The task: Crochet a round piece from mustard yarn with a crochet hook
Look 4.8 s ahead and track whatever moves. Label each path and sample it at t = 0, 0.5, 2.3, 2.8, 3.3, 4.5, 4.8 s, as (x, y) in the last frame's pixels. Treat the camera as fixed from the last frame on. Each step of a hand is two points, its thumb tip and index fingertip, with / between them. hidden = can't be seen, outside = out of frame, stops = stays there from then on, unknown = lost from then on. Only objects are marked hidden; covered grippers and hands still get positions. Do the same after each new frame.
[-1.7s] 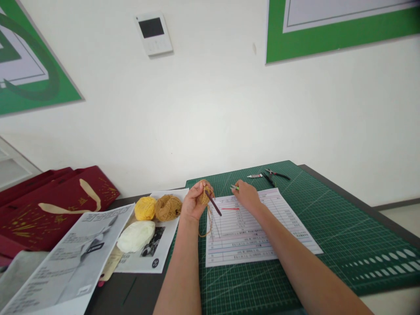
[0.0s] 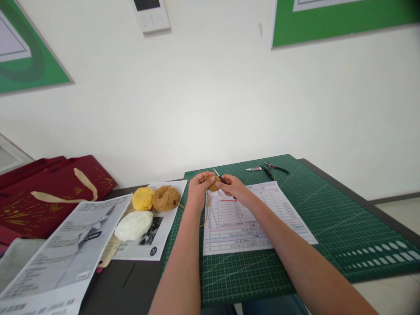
round mustard crochet piece: (214, 184) (216, 181) (215, 180) (216, 180) (217, 180) (216, 173) (217, 171)
dark-handled crochet hook: (224, 182) (229, 180) (226, 179) (226, 181) (228, 182) (231, 176) (231, 176)
left hand: (210, 174)/(212, 170) (207, 173)/(210, 170) (212, 174)/(212, 170) (216, 175)/(219, 173) (218, 176)/(221, 173) (194, 172)/(190, 167) (213, 172)/(212, 168)

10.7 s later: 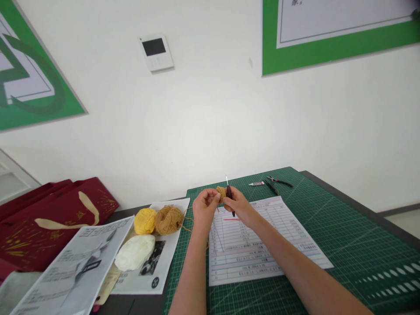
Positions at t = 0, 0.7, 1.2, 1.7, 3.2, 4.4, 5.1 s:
round mustard crochet piece: (222, 192) (223, 188) (223, 188) (223, 192) (222, 190) (214, 190) (215, 191)

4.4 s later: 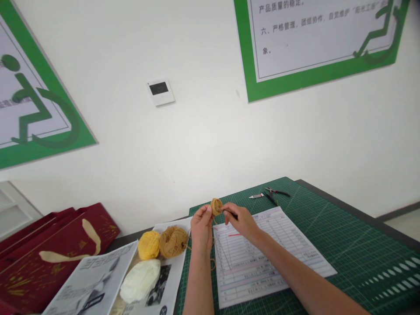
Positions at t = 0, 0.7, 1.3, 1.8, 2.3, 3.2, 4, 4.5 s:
round mustard crochet piece: (217, 207) (218, 206) (220, 207) (223, 205) (221, 208) (224, 222) stops

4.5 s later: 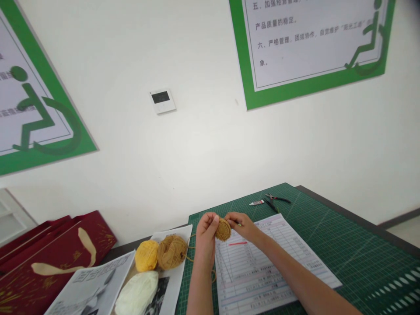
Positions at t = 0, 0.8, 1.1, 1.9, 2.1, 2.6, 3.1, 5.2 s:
round mustard crochet piece: (222, 229) (225, 228) (225, 226) (224, 228) (226, 224) (219, 219) (219, 214) hidden
dark-handled crochet hook: (236, 222) (232, 215) (233, 214) (232, 215) (234, 213) (230, 212) (233, 210) (237, 228)
left hand: (216, 216)/(219, 213) (218, 216)/(220, 214) (218, 216)/(219, 214) (218, 218)/(220, 214) (220, 219)/(220, 212) (220, 217)/(217, 210) (234, 228)/(234, 224) unknown
right hand: (222, 225)/(221, 221) (228, 218)/(228, 215) (228, 217)/(228, 214) (229, 216)/(229, 213) (230, 215)/(230, 211) (228, 213)/(228, 210) (231, 215)/(229, 211) (226, 216)/(221, 220)

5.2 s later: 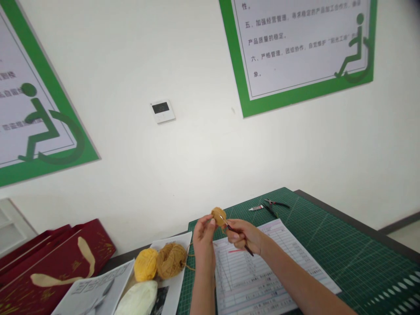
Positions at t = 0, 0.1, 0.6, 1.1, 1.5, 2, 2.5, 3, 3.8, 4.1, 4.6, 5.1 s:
round mustard crochet piece: hidden (219, 218) (213, 224) (211, 223) (211, 224) (213, 222) (214, 221) (212, 223) (216, 223) (216, 224) (217, 224) hidden
dark-handled crochet hook: (236, 234) (236, 236) (235, 236) (227, 227) (227, 231) (229, 234) (235, 245) (234, 232) (239, 214) (239, 215) (240, 216) (237, 220)
right hand: (226, 222)/(221, 227) (225, 224)/(220, 229) (221, 227)/(219, 228) (222, 228)/(223, 225) (220, 230)/(222, 228) (219, 231)/(219, 229) (220, 227)/(218, 228) (222, 222)/(218, 224) (225, 214)/(223, 216) (225, 215)/(224, 216) (225, 215)/(223, 215) (229, 215)/(224, 216)

